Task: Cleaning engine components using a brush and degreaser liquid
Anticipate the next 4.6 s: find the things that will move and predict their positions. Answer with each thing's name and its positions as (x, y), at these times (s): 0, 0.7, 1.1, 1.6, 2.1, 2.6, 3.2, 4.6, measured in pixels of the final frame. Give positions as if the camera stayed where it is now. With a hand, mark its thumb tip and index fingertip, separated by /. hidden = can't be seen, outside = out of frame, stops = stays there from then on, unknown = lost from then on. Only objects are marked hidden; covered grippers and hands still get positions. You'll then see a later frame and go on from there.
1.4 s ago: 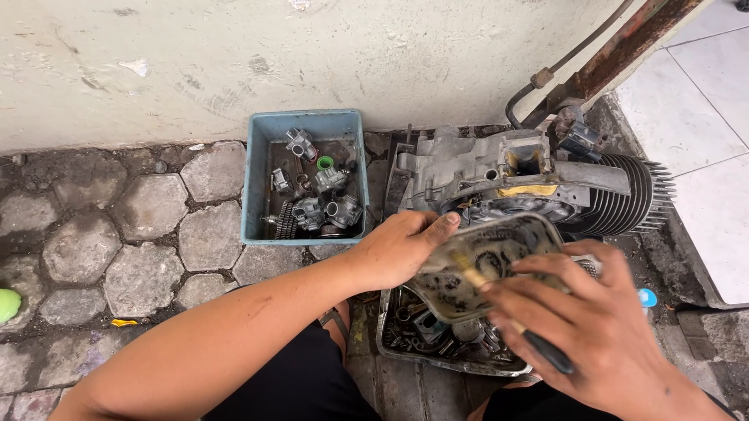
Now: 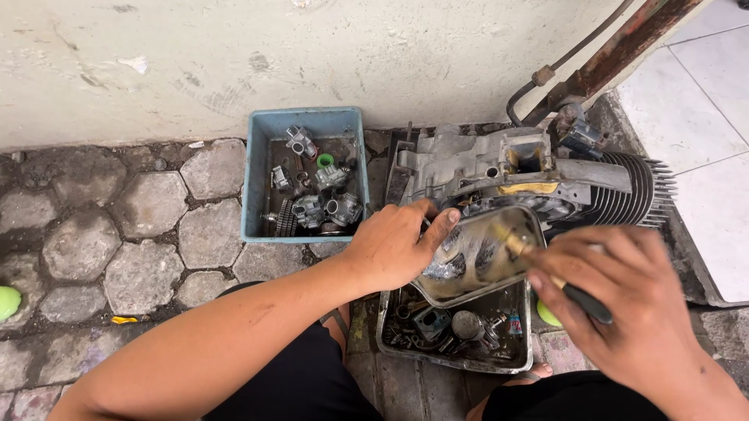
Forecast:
small rectangular metal tin: (477, 256) (478, 262) (484, 270) (476, 259) (479, 254) (477, 250) (487, 264) (481, 258)
paintbrush with black-tipped wooden handle: (548, 274) (527, 283) (498, 309) (547, 286) (577, 283) (515, 302) (507, 333) (551, 287)
left hand: (454, 216)/(435, 221) (452, 214)/(440, 243) (459, 222)/(444, 256) (450, 212)/(437, 245) (459, 218)/(440, 227) (463, 221)/(433, 218) (465, 225)/(450, 243) (460, 221)/(443, 225)
right hand: (534, 299)/(527, 274) (527, 302)/(516, 271) (494, 331)/(477, 295) (547, 301)/(536, 272) (557, 280)/(555, 267) (517, 322)/(504, 293) (498, 351)/(483, 324) (531, 317)/(524, 293)

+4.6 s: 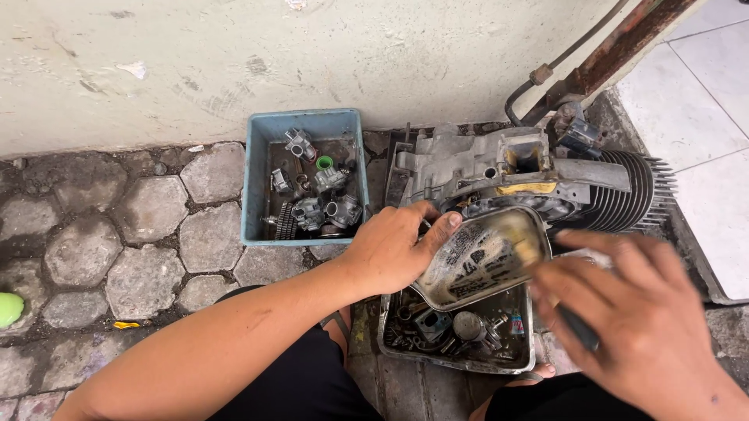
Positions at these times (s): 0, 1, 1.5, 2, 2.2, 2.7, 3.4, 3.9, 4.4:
small rectangular metal tin: (480, 257) (479, 252) (478, 254) (397, 284) (375, 272) (376, 258) (404, 251) (397, 268) (396, 267)
paintbrush with black-tipped wooden handle: (550, 287) (561, 275) (548, 291) (491, 299) (487, 304) (474, 306) (406, 276) (396, 286) (379, 306)
left hand: (458, 221)/(441, 225) (457, 218)/(436, 224) (463, 230)/(434, 218) (406, 262)/(373, 263) (385, 262)/(351, 255) (375, 241)/(359, 233) (387, 236)/(380, 252) (390, 252)/(380, 250) (391, 250)/(378, 249)
right hand: (531, 317)/(523, 292) (551, 302)/(545, 281) (536, 311)/(528, 286) (493, 312)/(486, 301) (490, 318)/(484, 308) (474, 325)/(463, 313) (399, 281)/(397, 270) (392, 292)/(386, 285) (376, 319)/(370, 307)

